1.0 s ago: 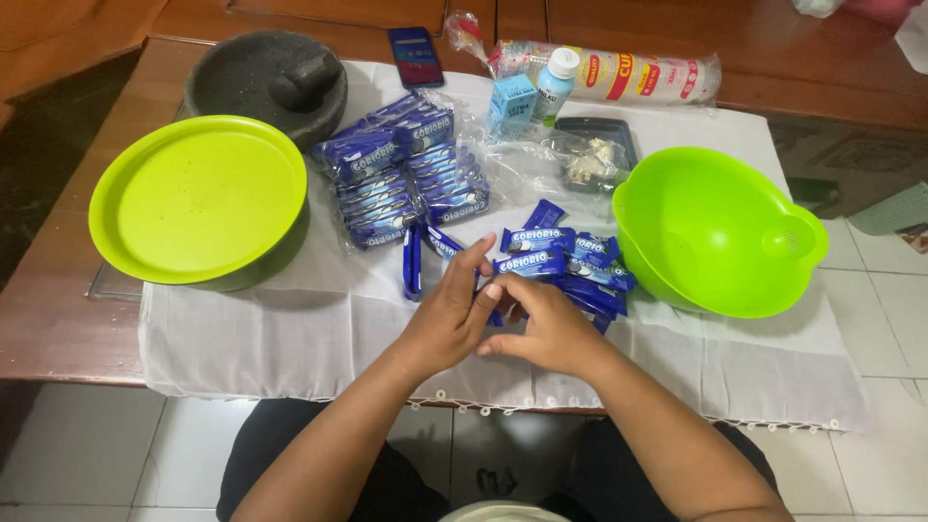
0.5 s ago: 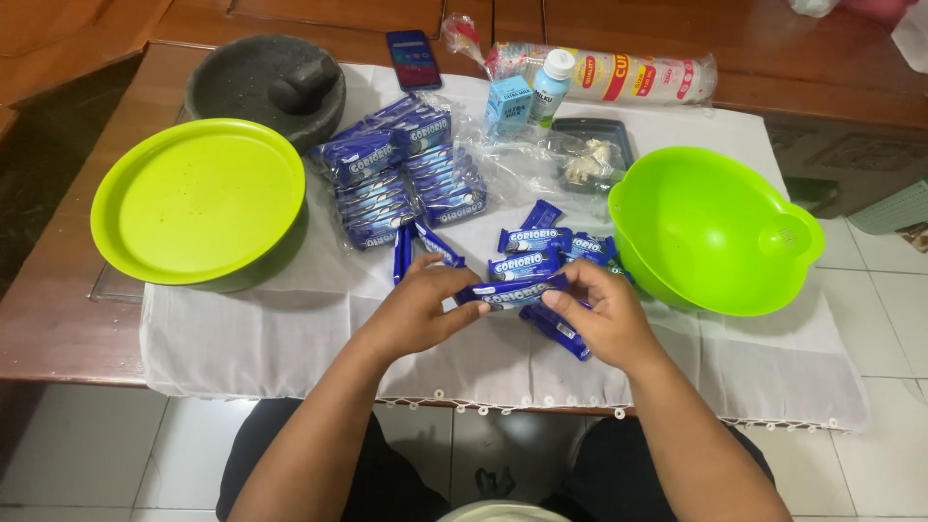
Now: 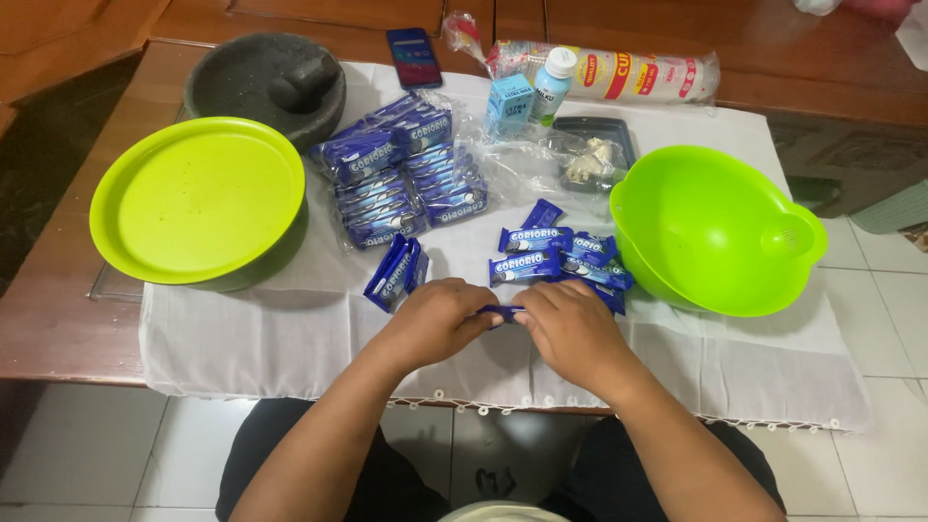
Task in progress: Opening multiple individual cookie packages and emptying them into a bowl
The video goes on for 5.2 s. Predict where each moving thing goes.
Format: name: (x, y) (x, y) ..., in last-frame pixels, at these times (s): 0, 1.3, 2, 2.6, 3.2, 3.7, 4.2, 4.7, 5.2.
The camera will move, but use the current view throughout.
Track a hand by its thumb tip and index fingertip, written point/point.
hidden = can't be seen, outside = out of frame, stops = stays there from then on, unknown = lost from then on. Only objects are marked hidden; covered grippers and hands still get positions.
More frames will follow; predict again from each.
strip of blue cookie packets: (403, 276) (404, 273) (398, 274) (379, 295) (382, 302) (393, 308) (381, 300) (366, 304) (378, 308)
blue Goriorio cookie packet: (513, 312) (523, 215) stops
blue Goriorio cookie packet: hidden hidden (471, 289) (524, 307) (510, 316) (526, 309) (553, 250) (515, 241) (527, 244)
left hand: (490, 321)/(491, 313) (430, 276)/(449, 251) (473, 293)/(472, 281) (489, 318)/(488, 308) (495, 324)/(495, 322) (489, 301)/(496, 310) (453, 271)/(462, 281) (447, 269)/(454, 279) (475, 288)/(481, 248)
right hand: (518, 317)/(517, 302) (531, 220)/(538, 205) (486, 312)/(484, 264) (530, 320)/(529, 261) (504, 324)/(510, 318) (524, 295)/(522, 306) (563, 244)/(553, 243) (516, 230)/(515, 224) (489, 330)/(489, 272)

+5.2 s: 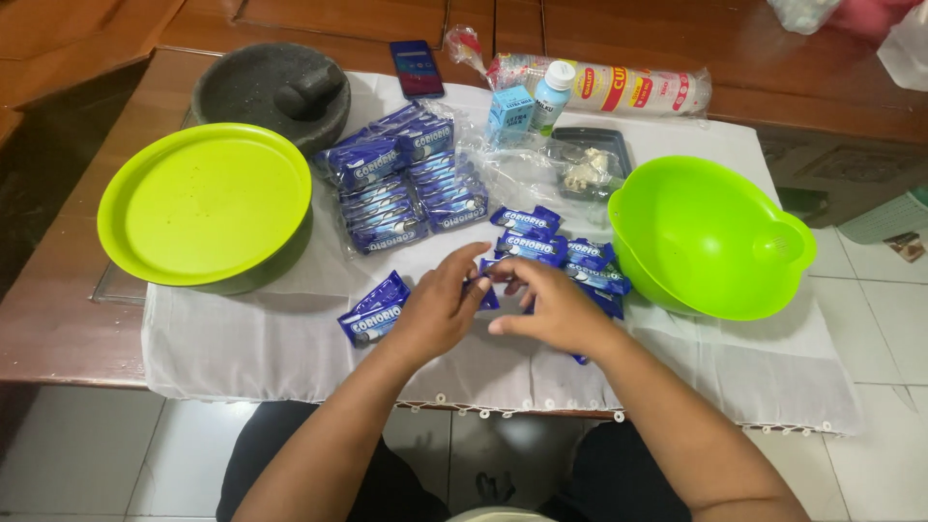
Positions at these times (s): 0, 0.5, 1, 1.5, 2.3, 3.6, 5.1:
strip of blue cookie packets: (386, 306) (440, 289) (442, 289) (443, 290) (445, 286) (456, 296) (494, 326)
blue Goriorio cookie packet: (484, 287) (525, 303) (518, 321) (516, 324) (576, 263) (587, 254) (587, 254)
blue Goriorio cookie packet: hidden hidden hidden hidden hidden (504, 290) (520, 322)
left hand: (480, 288)/(486, 248) (491, 315)/(491, 305) (500, 328)/(501, 323) (503, 318)/(509, 316) (462, 272)/(473, 263) (467, 304)/(464, 295) (489, 325)/(493, 327)
right hand: (493, 330)/(493, 273) (536, 313)/(548, 266) (506, 335)/(510, 315) (509, 323)/(507, 314) (583, 260)/(581, 250) (535, 286)/(537, 273) (506, 328)/(504, 317)

